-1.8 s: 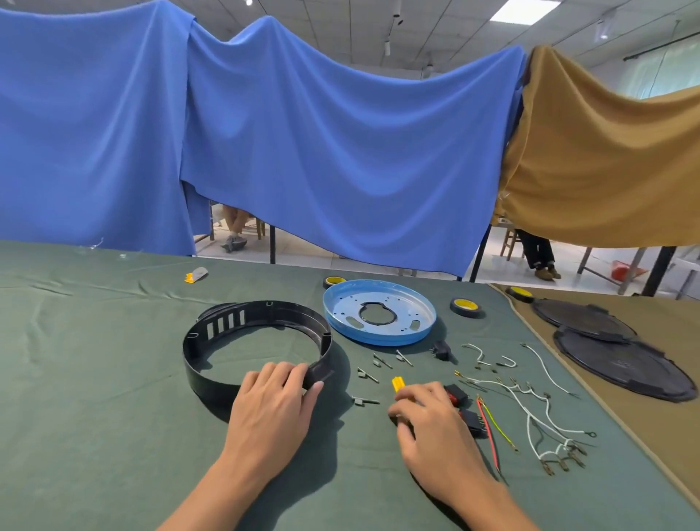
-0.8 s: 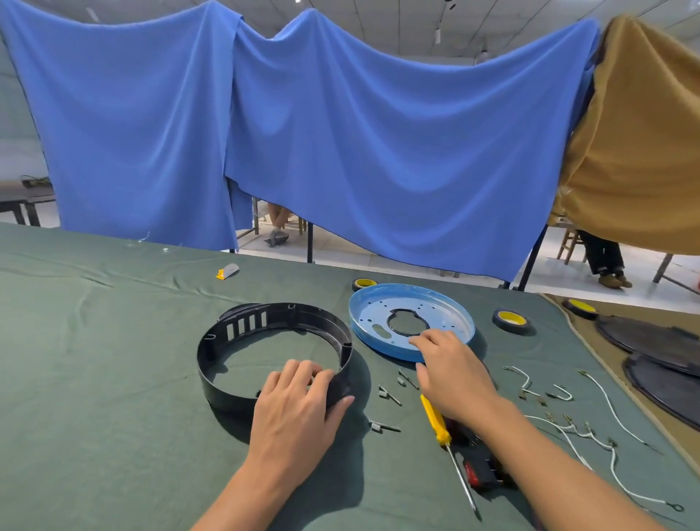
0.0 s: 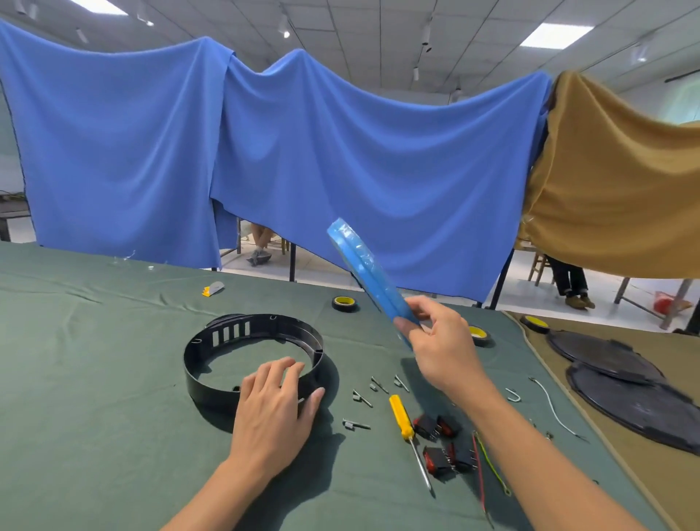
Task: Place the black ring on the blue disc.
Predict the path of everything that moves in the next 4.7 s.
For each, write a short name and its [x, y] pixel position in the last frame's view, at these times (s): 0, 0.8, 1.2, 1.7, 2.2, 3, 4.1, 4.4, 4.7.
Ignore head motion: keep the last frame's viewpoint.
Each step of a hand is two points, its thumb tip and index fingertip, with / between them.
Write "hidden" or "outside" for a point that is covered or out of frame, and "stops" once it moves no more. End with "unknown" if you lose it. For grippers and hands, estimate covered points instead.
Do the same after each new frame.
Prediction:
black plastic ring: [254, 359] [202, 482] [202, 482] [202, 482] [240, 412] [272, 357] [414, 387] [391, 367] [388, 374]
blue metal disc: [374, 279] [363, 451] outside outside [330, 526] [328, 520] [329, 526] stops
left hand: [317, 394]/[297, 382] [280, 390]/[268, 389] [237, 432]/[223, 457] [261, 461]/[242, 484] [280, 399]/[261, 378] [292, 347]/[307, 339] [308, 300]/[324, 303] [263, 249]/[305, 264] [269, 253]/[314, 269]
right hand: [396, 318]/[390, 311] [471, 430]/[436, 406] [432, 493]/[444, 510] [387, 524]/outside [392, 443]/[430, 459] [385, 432]/[386, 416] [473, 352]/[458, 362] [496, 322]/[451, 328] [479, 328]/[473, 346]

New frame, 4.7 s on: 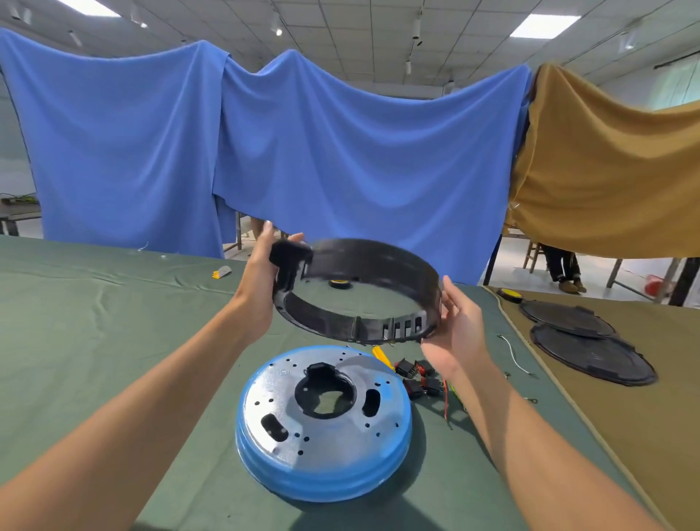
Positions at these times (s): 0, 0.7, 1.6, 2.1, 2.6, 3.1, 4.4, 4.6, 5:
black plastic ring: [357, 290] [332, 388] [344, 310] [330, 358] [328, 384] [325, 405] [232, 323] [242, 315] [258, 310]
left hand: [273, 223]/[309, 237] [282, 309]/[298, 317] [299, 241]/[302, 284] [356, 393]/[314, 362] [286, 330]/[280, 341] [273, 349]/[269, 377] [207, 306]/[199, 323] [218, 299]/[216, 317] [233, 295]/[232, 317]
right hand: [438, 279]/[431, 290] [399, 338]/[397, 341] [450, 260]/[426, 273] [392, 332]/[390, 323] [405, 373]/[378, 342] [396, 364]/[394, 349] [290, 314]/[290, 311] [305, 311]/[300, 305] [322, 306]/[317, 297]

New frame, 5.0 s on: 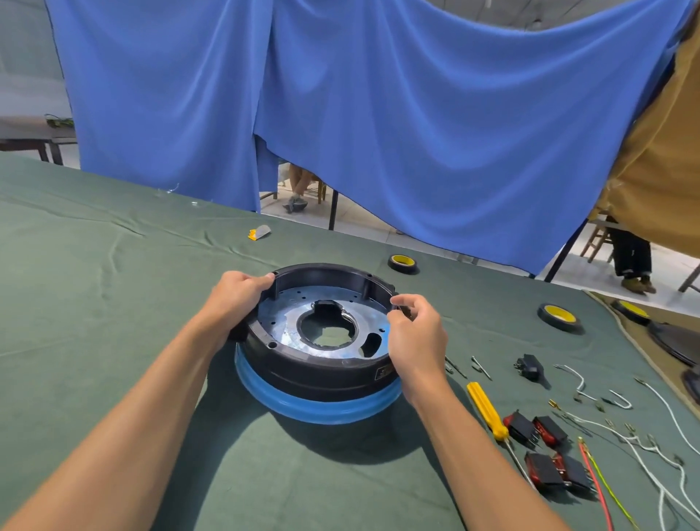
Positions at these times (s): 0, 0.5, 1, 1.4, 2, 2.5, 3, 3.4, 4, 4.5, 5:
black plastic ring: [323, 331] [327, 330] [326, 321] [329, 319] [327, 316] [324, 317] [326, 317] [329, 318] stops
left hand: [274, 275]/[271, 304] [280, 264]/[271, 300] [393, 348]/[361, 340] [396, 351]/[376, 342] [393, 348]/[369, 341] [389, 344]/[361, 346] [394, 350]/[363, 354] [394, 353]/[367, 349] [396, 355]/[391, 335] [396, 363]/[391, 335] [390, 373]/[371, 343]
right hand: [399, 310]/[391, 296] [413, 310]/[404, 301] [404, 310]/[401, 299] [407, 309]/[404, 298] [405, 305]/[403, 298] [403, 306]/[399, 302] [407, 308]/[402, 305] [409, 310]/[410, 301] stops

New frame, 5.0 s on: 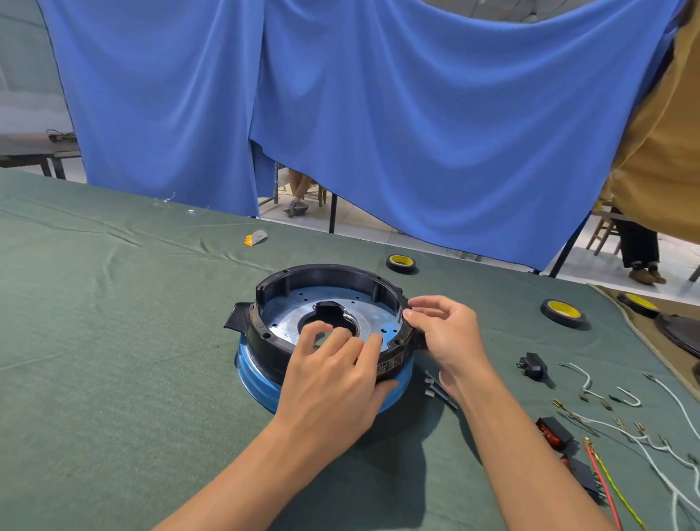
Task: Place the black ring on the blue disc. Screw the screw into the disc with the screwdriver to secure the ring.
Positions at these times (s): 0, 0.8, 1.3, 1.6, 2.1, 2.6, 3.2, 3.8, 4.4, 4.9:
small metal screw: hidden hidden hidden hidden hidden [426, 349] [394, 338] [395, 343] hidden hidden
left hand: [386, 377]/[366, 347] [382, 355]/[361, 367] [381, 339]/[364, 346] [385, 350]/[365, 355] [387, 358]/[367, 365] [385, 360]/[362, 372] [381, 365]/[359, 378] [382, 364]/[363, 375] [387, 419]/[381, 356] [385, 410]/[397, 337]
right hand: [406, 310]/[407, 302] [437, 304]/[435, 307] [443, 317]/[440, 321] [430, 379]/[428, 379] [424, 394]/[415, 391] [428, 349]/[426, 347] [399, 336]/[393, 333] [428, 325]/[394, 337] [462, 312]/[448, 297] [419, 358]/[412, 351]

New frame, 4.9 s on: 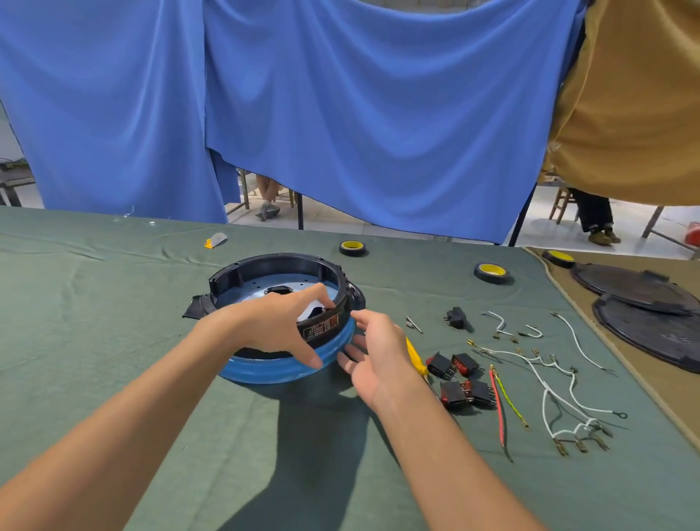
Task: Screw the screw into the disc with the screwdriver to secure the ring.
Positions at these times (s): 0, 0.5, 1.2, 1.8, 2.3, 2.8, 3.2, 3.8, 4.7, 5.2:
black plastic ring: [278, 300] [277, 300] [273, 296] [262, 237] [233, 311] [242, 380] [246, 395] [284, 371] [303, 380] [306, 380]
blue metal disc: [280, 326] [280, 325] [277, 325] [296, 258] [312, 285] [284, 313] [287, 323] [313, 313] stops
small metal screw: hidden hidden hidden [364, 298] [354, 260] [268, 278] [216, 280] [271, 258] [262, 264] [265, 272]
left hand: [320, 363]/[330, 305] [311, 367]/[327, 304] [309, 355]/[325, 294] [313, 242]/[298, 173] [234, 250]/[246, 216] [191, 290]/[240, 280] [194, 303]/[238, 292] [230, 286]/[267, 280] [239, 285]/[276, 280] [242, 278]/[280, 282]
right hand: [347, 318]/[345, 315] [347, 315]/[349, 311] [380, 341]/[373, 336] [372, 302]/[358, 297] [353, 261]/[350, 252] [268, 268]/[263, 262] [220, 267]/[215, 266] [274, 243]/[270, 243] [264, 251]/[255, 251] [272, 261]/[258, 262]

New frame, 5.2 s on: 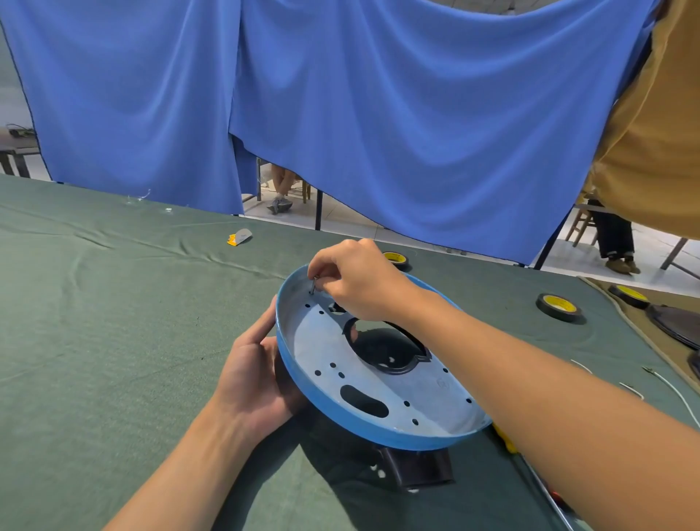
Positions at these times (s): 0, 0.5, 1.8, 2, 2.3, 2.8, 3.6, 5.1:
black plastic ring: [372, 447] [363, 439] [355, 448] [356, 450] [357, 444] [361, 444] [359, 444] [361, 473]
blue metal disc: [381, 355] [373, 356] [374, 364] [373, 364] [376, 362] [378, 362] [380, 363] [371, 375]
left hand: [296, 301]/[336, 307] [291, 309]/[329, 315] [290, 297]/[321, 317] [289, 296]/[324, 318] [288, 297]/[323, 320] [288, 294]/[330, 323] [291, 297]/[323, 324] [277, 336]/[285, 378]
right hand: [324, 277]/[306, 277] [305, 290]/[305, 288] [306, 299]/[311, 309] [300, 299]/[315, 305] [312, 298]/[307, 314] [316, 301]/[321, 312] [311, 307]/[304, 310] [509, 396]/[504, 405]

